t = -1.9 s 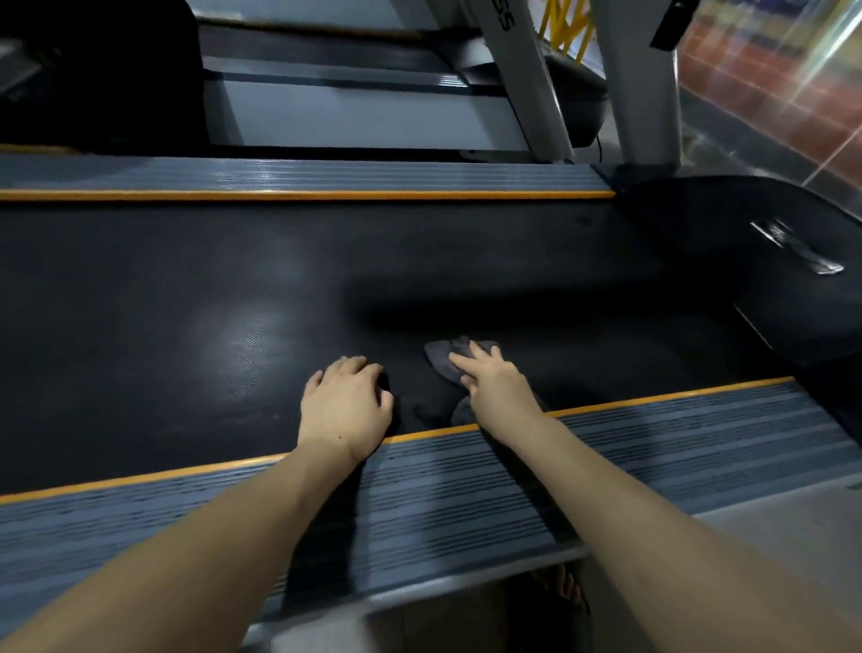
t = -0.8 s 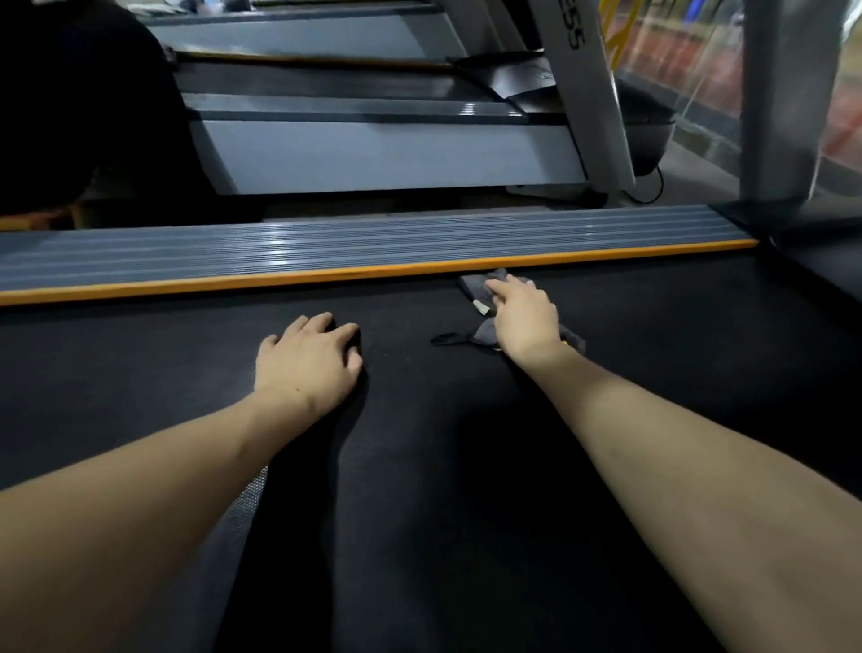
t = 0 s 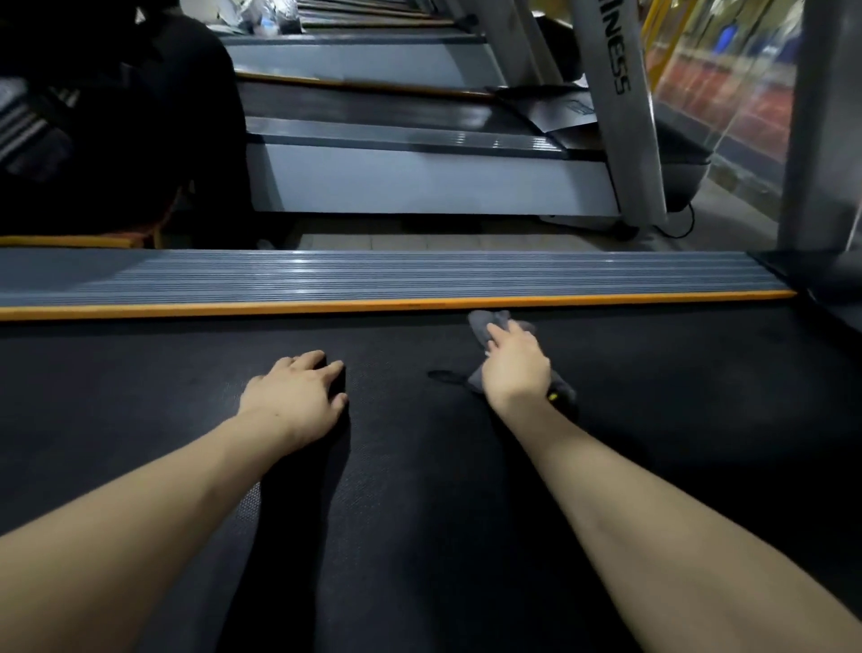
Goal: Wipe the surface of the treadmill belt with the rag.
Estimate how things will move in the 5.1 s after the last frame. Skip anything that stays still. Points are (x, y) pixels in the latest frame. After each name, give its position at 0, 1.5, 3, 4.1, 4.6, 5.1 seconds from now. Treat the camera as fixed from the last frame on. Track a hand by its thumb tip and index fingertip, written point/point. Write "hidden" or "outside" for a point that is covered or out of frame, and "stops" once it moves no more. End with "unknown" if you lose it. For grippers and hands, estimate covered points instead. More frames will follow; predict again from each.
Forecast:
dark gray rag: (506, 354) (390, 361) (546, 376) (509, 397) (396, 427) (422, 432)
left hand: (349, 388)/(344, 359) (336, 392)/(333, 355) (297, 447)/(301, 416) (298, 458)/(304, 419) (311, 469)/(315, 428) (315, 472)/(320, 431)
right hand: (496, 349)/(488, 334) (379, 361)/(363, 345) (540, 368)/(535, 350) (512, 398)/(497, 369) (406, 434)/(378, 397) (403, 438)/(405, 400)

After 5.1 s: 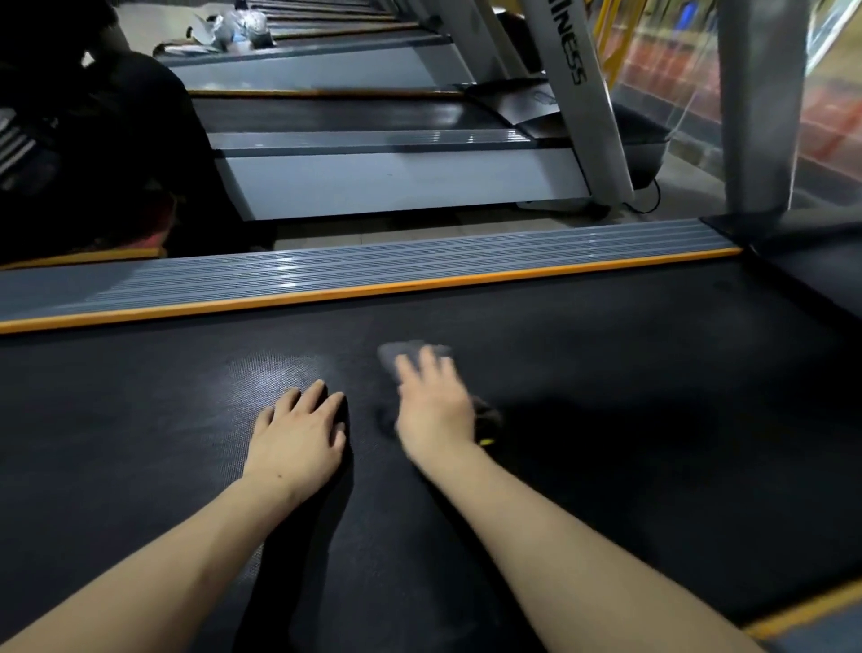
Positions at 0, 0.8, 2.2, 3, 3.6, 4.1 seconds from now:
dark gray rag: (426, 388) (432, 411) (566, 434) (584, 458) (607, 458) (454, 503)
left hand: (342, 423)/(341, 393) (347, 457)/(340, 421) (354, 523)/(338, 463) (378, 602)/(361, 529) (354, 614)/(347, 532) (336, 628)/(334, 541)
right hand: (411, 393)/(409, 364) (438, 434)/(422, 405) (557, 458)/(550, 403) (563, 474)/(566, 423) (590, 481)/(592, 425) (475, 531)/(439, 479)

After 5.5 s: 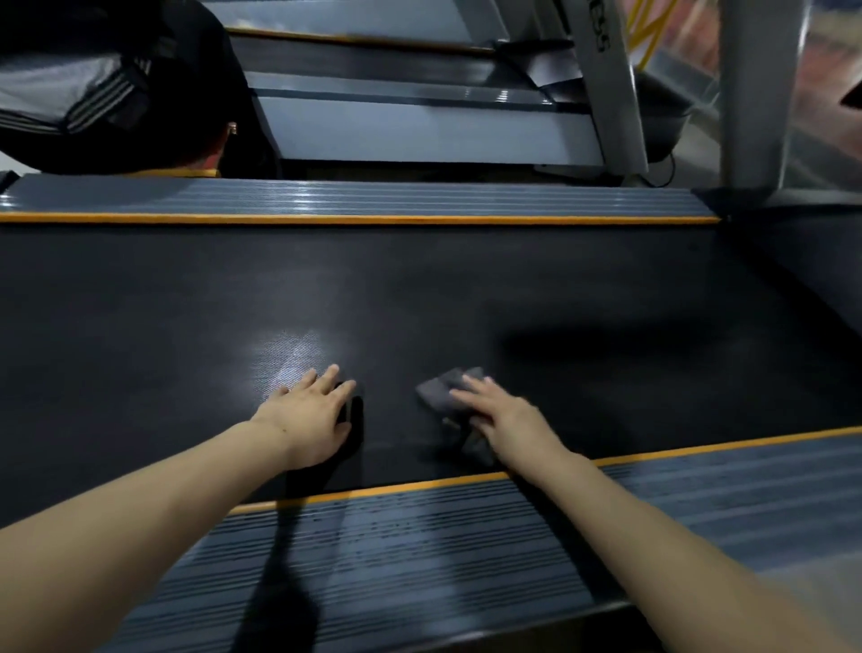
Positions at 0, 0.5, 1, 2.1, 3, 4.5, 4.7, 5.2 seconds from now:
dark gray rag: (465, 407) (406, 424) (551, 400) (407, 430) (387, 442) (290, 339) (316, 297) (291, 256)
left hand: (348, 421)/(351, 375) (357, 427)/(358, 380) (363, 454)/(361, 403) (331, 474)/(333, 431) (282, 484)/(281, 443) (216, 328)/(225, 303) (225, 307)/(227, 284) (233, 303)/(229, 269)
right hand: (476, 418)/(456, 391) (416, 432)/(395, 398) (547, 410)/(545, 377) (415, 445)/(387, 411) (380, 459)/(362, 431) (284, 340)/(282, 315) (312, 292)/(316, 272) (278, 247)/(283, 235)

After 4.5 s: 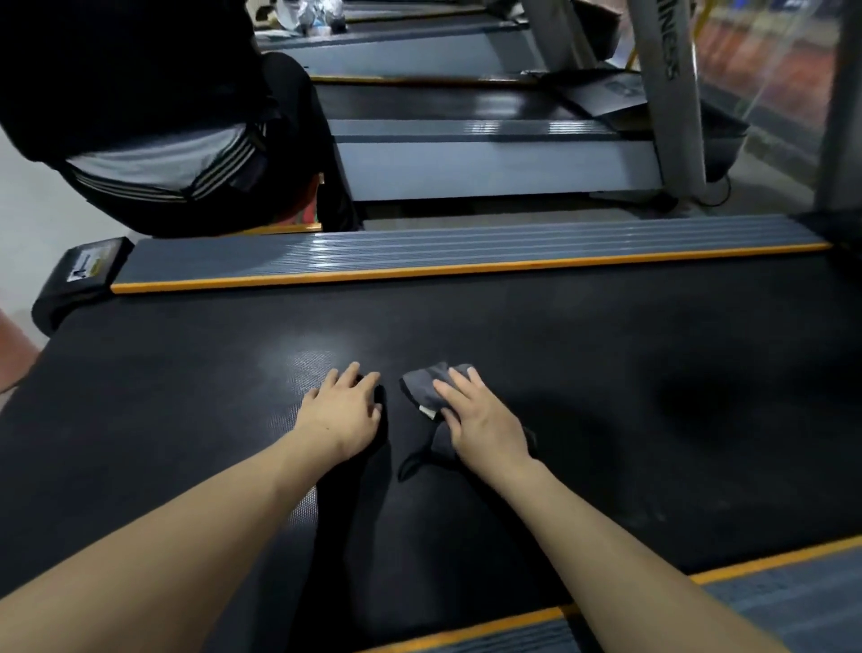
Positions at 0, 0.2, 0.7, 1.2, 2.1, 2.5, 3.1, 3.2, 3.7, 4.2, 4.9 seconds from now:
dark gray rag: (451, 408) (457, 356) (421, 312) (486, 305) (354, 313) (472, 305) (466, 312) (392, 321) (476, 320) (376, 345) (383, 372)
left hand: (379, 401)/(376, 371) (375, 375)/(367, 347) (378, 368)/(361, 330) (341, 367)/(322, 320) stops
right hand: (445, 409)/(439, 381) (455, 351)/(453, 329) (410, 304)/(409, 290) (476, 302)/(472, 305) (353, 311)/(341, 305) (467, 302)/(466, 292) (459, 312)/(457, 298) (387, 322)/(381, 306) (471, 320)/(466, 298) (378, 350)/(359, 337) (387, 371)/(369, 366)

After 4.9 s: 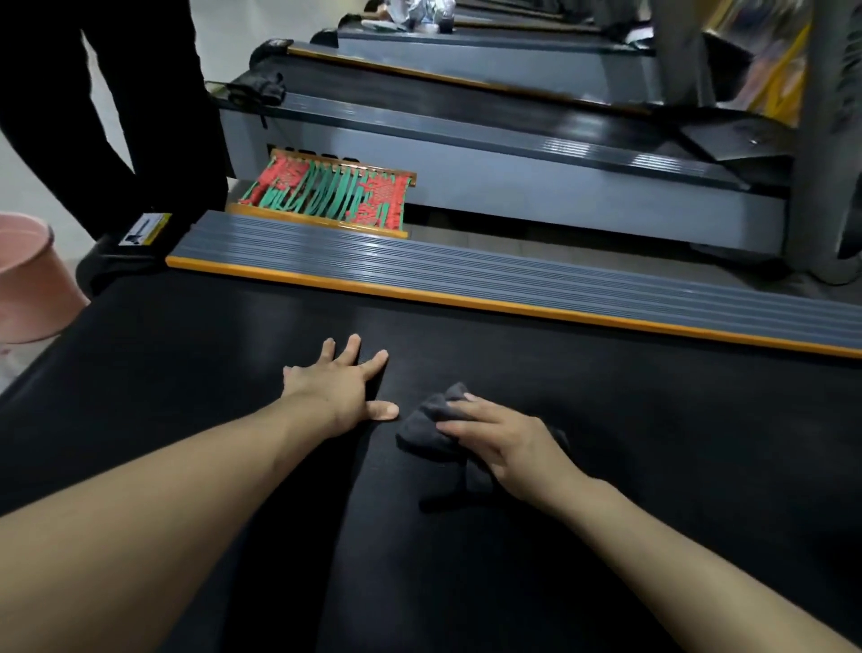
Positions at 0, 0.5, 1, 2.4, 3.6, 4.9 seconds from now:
dark gray rag: (458, 436) (511, 484) (552, 446) (470, 356) (426, 415) (516, 534)
left hand: (401, 409)/(386, 347) (443, 473)/(418, 392) (445, 473)/(422, 390) (363, 428)/(361, 398) (335, 432)/(342, 403) (394, 547)/(403, 503)
right hand: (463, 437)/(441, 425) (507, 496)/(487, 476) (556, 455)/(540, 437) (464, 348)/(454, 335) (415, 415)/(403, 399) (519, 538)/(500, 521)

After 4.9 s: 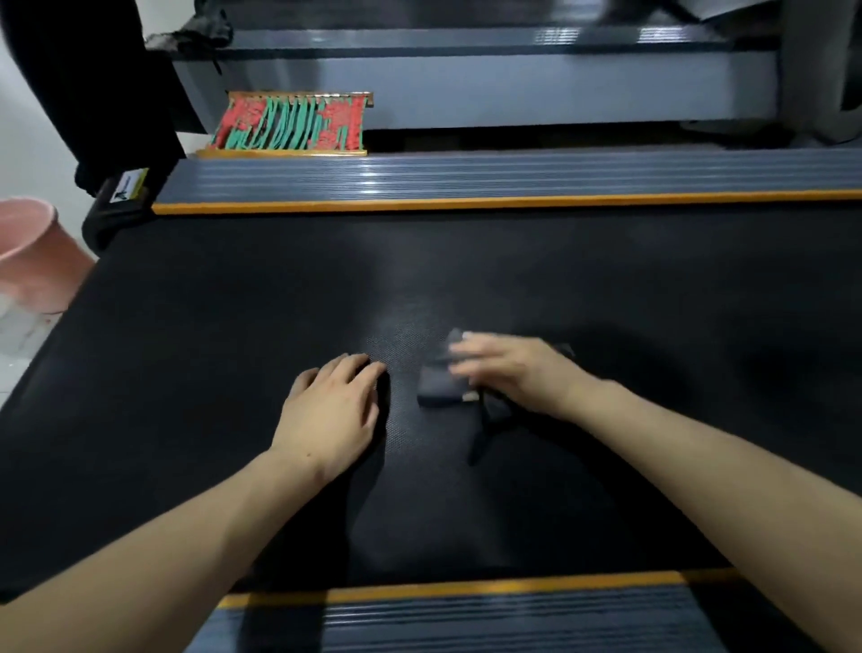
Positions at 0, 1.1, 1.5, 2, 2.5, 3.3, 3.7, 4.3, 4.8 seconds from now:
dark gray rag: (471, 376) (538, 396) (542, 389) (535, 388) (529, 375) (487, 522) (475, 389) (409, 415) (374, 380)
left hand: (372, 394)/(378, 366) (433, 383)/(441, 363) (416, 398)/(424, 378) (397, 465)/(413, 440) (384, 492)/(398, 462) (370, 505)/(380, 468) (362, 500)/(364, 465) (274, 498)/(282, 460) (258, 493)/(268, 460)
right hand: (473, 377)/(459, 369) (540, 398)/(521, 387) (542, 398)/(526, 381) (533, 395)/(515, 375) (528, 368)/(513, 350) (488, 537)/(463, 530) (472, 382)/(459, 369) (403, 413)/(389, 401) (373, 370)/(363, 358)

